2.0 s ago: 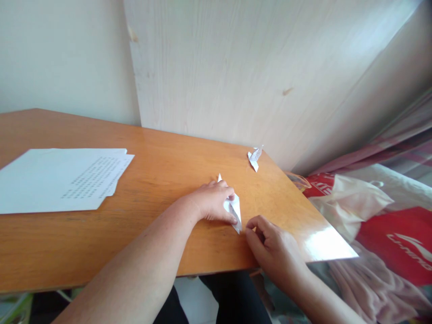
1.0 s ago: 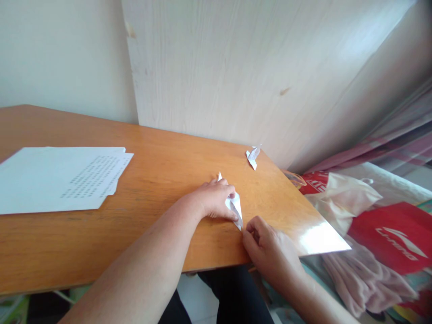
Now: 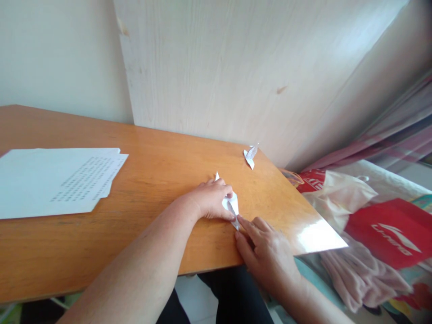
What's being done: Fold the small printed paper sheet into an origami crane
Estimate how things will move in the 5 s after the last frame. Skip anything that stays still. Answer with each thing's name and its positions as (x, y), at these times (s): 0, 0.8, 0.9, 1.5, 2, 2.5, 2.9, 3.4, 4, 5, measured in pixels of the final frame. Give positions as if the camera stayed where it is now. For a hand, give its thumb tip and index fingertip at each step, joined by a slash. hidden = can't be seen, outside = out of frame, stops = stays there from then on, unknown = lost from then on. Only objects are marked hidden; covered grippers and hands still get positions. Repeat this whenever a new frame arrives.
left hand: (235, 221)/(230, 201) (235, 222)/(231, 201) (235, 222)/(231, 200) (234, 208)/(230, 200) stops
right hand: (242, 234)/(235, 220) (240, 235)/(235, 226) (240, 235)/(234, 227) (240, 235)/(235, 230) (240, 235)/(235, 229) (239, 235)/(235, 230) (241, 236)/(236, 227) (243, 236)/(235, 226) (242, 238)/(236, 229) (248, 246)/(249, 253)

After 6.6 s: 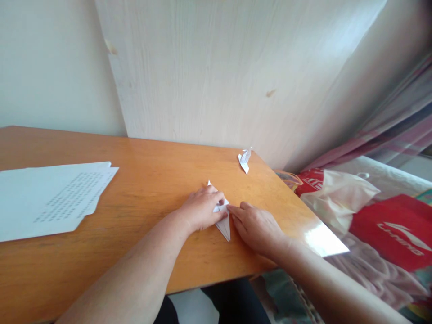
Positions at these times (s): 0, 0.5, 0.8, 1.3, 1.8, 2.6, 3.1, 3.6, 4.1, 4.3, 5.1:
left hand: (227, 213)/(223, 207) (226, 214)/(223, 207) (225, 214)/(223, 206) (225, 215)/(223, 206) (224, 210)/(224, 207) (207, 211)/(221, 210) (204, 203)/(211, 198) (208, 208)/(213, 208) (216, 209)/(223, 209) (214, 209)/(222, 208) (211, 209)/(222, 206)
right hand: (235, 214)/(231, 215) (237, 227)/(232, 228) (239, 238)/(233, 238) (240, 256)/(234, 256) (235, 217)/(227, 213) (228, 223)/(218, 216) (225, 224)/(213, 216) (227, 224)/(215, 218) (229, 227)/(216, 219) (232, 231)/(216, 221) (246, 259)/(226, 243)

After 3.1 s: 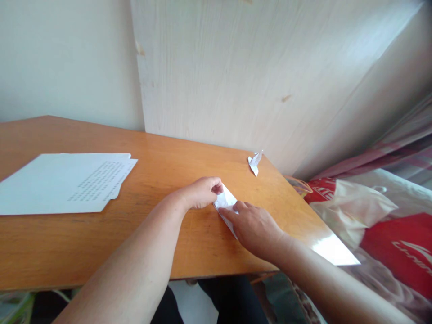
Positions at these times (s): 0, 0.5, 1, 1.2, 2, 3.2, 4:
left hand: (214, 199)/(221, 196) (217, 205)/(223, 205) (225, 206)/(232, 207) (224, 206)/(231, 206) (220, 206)/(230, 204) (219, 206)/(230, 205) (217, 204)/(220, 191)
right hand: (233, 222)/(222, 213) (235, 222)/(223, 214) (237, 225)/(224, 215) (240, 229)/(225, 218) (253, 256)/(234, 239) (241, 250)/(229, 230) (240, 198)/(238, 201)

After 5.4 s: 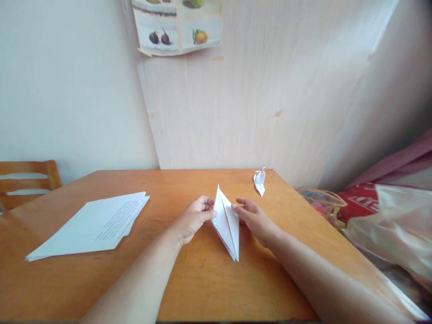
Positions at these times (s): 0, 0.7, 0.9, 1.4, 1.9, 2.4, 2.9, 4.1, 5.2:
left hand: (218, 214)/(215, 206) (222, 205)/(224, 207) (224, 206)/(226, 209) (222, 204)/(220, 211) (216, 202)/(213, 209) (211, 201)/(209, 205) (207, 200)/(203, 202) (194, 191)/(196, 195) (209, 197)/(208, 194)
right hand: (233, 206)/(232, 203) (226, 218)/(221, 218) (227, 216)/(222, 217) (228, 220)/(225, 222) (227, 221)/(225, 225) (227, 224)/(228, 230) (226, 226)/(228, 233) (226, 230)/(228, 237) (226, 226)/(232, 236)

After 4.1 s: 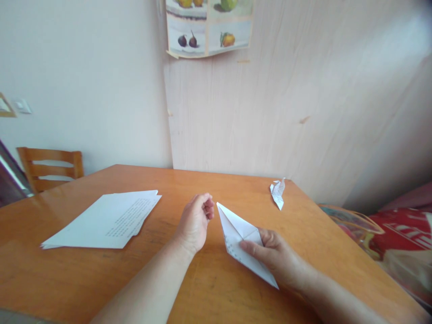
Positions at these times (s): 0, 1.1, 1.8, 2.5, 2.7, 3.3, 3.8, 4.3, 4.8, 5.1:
white printed paper folded into a diamond shape: (244, 242) (243, 240) (244, 239) (250, 217) (241, 220) (244, 228) (250, 237) stops
left hand: (210, 196)/(211, 201) (226, 205)/(225, 202) (224, 205)/(219, 204) (246, 219)/(240, 231) (252, 220)/(249, 227) (241, 226)/(242, 221) (245, 227)/(247, 222) (229, 207)/(228, 208) (228, 205)/(230, 207) (230, 204)/(230, 207)
right hand: (243, 245)/(244, 254) (244, 242)/(249, 254) (244, 241)/(249, 253) (256, 228)/(260, 239) (255, 232)/(257, 239) (253, 223)/(254, 217) (249, 238)/(242, 237) (246, 242)/(243, 242) stops

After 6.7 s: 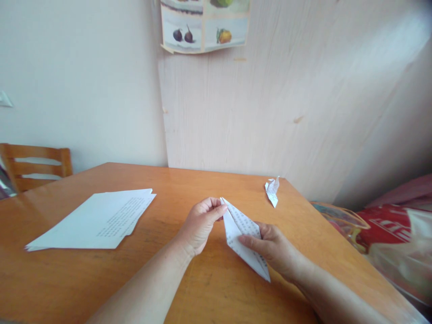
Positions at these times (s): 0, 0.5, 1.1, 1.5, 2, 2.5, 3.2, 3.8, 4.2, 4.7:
white printed paper folded into a diamond shape: (244, 237) (243, 237) (243, 239) (243, 238) (240, 240) (243, 235) (247, 247) (240, 246) (235, 246) (234, 248)
left hand: (228, 207)/(225, 210) (225, 203)/(224, 208) (222, 203)/(219, 209) (215, 195)/(215, 204) (235, 211)/(234, 218) (242, 226)/(241, 220) (226, 217)/(219, 197) (231, 237)/(233, 231) (228, 236)/(226, 235) (222, 240)/(231, 241)
right hand: (242, 240)/(240, 242) (240, 241)/(240, 243) (240, 242)/(239, 244) (241, 242)/(238, 243) (242, 238)/(238, 240) (246, 226)/(250, 232) (245, 232)/(241, 235) (251, 227)/(246, 228) (244, 248)/(240, 248) (245, 252)/(240, 251)

